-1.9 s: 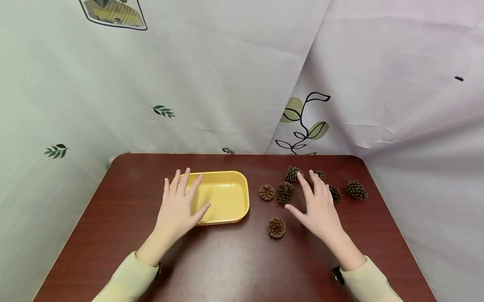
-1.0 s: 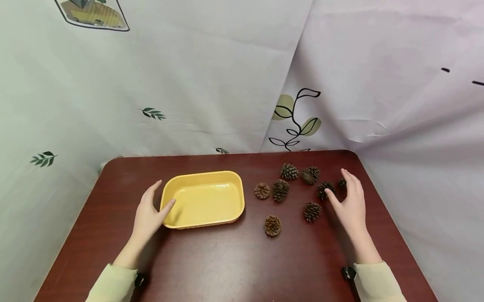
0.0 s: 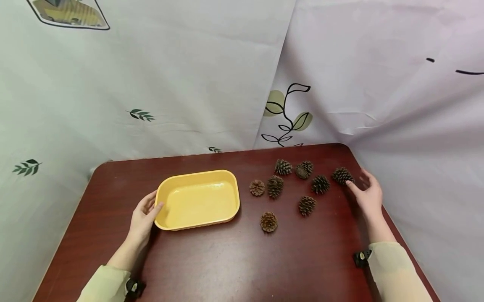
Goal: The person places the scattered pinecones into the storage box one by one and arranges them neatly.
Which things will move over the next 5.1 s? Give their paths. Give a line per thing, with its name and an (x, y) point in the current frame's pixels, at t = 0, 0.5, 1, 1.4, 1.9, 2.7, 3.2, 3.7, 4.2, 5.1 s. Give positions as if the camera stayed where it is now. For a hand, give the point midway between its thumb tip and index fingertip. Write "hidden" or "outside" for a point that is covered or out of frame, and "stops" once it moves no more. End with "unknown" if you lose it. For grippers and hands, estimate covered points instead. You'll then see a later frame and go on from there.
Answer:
dark brown pinecone: (343, 176) (343, 176) (343, 176) (344, 176) (343, 174) (307, 167) (272, 175) (236, 188) (212, 199) (186, 211)
right hand: (357, 175) (353, 179) (350, 179) (353, 180) (352, 174) (316, 166) (278, 173) (240, 185) (213, 195) (181, 209)

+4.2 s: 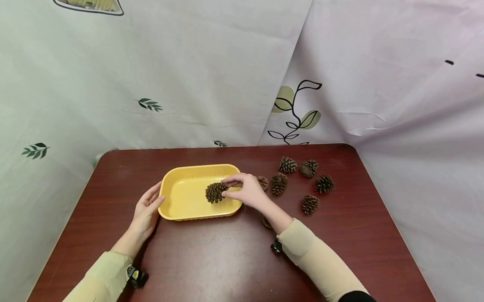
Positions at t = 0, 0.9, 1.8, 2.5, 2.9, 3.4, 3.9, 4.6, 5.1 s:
dark brown pinecone: (216, 193) (190, 204) (178, 206) stops
right hand: (217, 189) (185, 201) (168, 205) (170, 200) (184, 196) (209, 198) (240, 201) (264, 211) (268, 221)

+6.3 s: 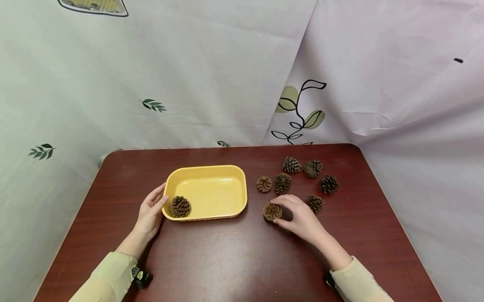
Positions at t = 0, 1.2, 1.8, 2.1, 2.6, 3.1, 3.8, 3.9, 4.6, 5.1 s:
round golden-brown pinecone: (272, 211) (235, 193) (215, 196) (207, 198) (200, 205) (199, 206) stops
right hand: (269, 214) (231, 193) (208, 196) (200, 199) (191, 206) (190, 208) (188, 209) (189, 208) (198, 196) (216, 181)

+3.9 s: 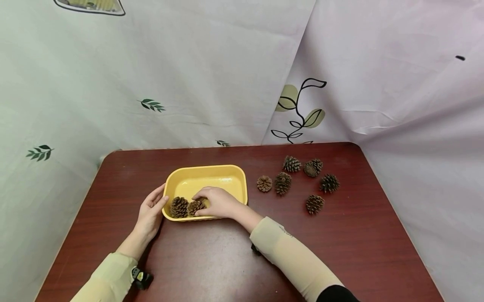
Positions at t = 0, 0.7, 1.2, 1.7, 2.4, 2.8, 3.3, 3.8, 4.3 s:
small reddish-brown pinecone: (264, 183) (264, 183) (264, 183) (264, 183) (264, 183) (264, 184) (265, 183) (264, 181) (258, 175)
right hand: (189, 209) (197, 196) (215, 181) (241, 175) (259, 179) (260, 182) (260, 182) (259, 179) (253, 174)

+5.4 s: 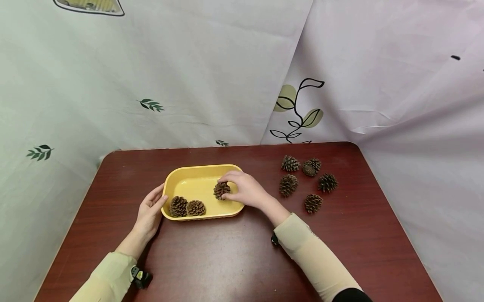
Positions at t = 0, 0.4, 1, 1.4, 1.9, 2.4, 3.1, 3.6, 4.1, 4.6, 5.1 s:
small reddish-brown pinecone: (222, 190) (217, 197) (216, 201) (215, 203) (213, 205) stops
right hand: (215, 191) (210, 197) (207, 203) (207, 206) unknown

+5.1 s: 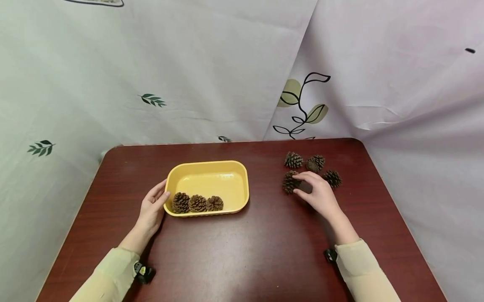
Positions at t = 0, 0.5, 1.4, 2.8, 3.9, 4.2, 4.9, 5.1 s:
oval brown pinecone: (291, 182) (294, 177) (293, 175) (243, 181) (232, 198) stops
right hand: (292, 184) (293, 180) (292, 176) (238, 182) (226, 199) stops

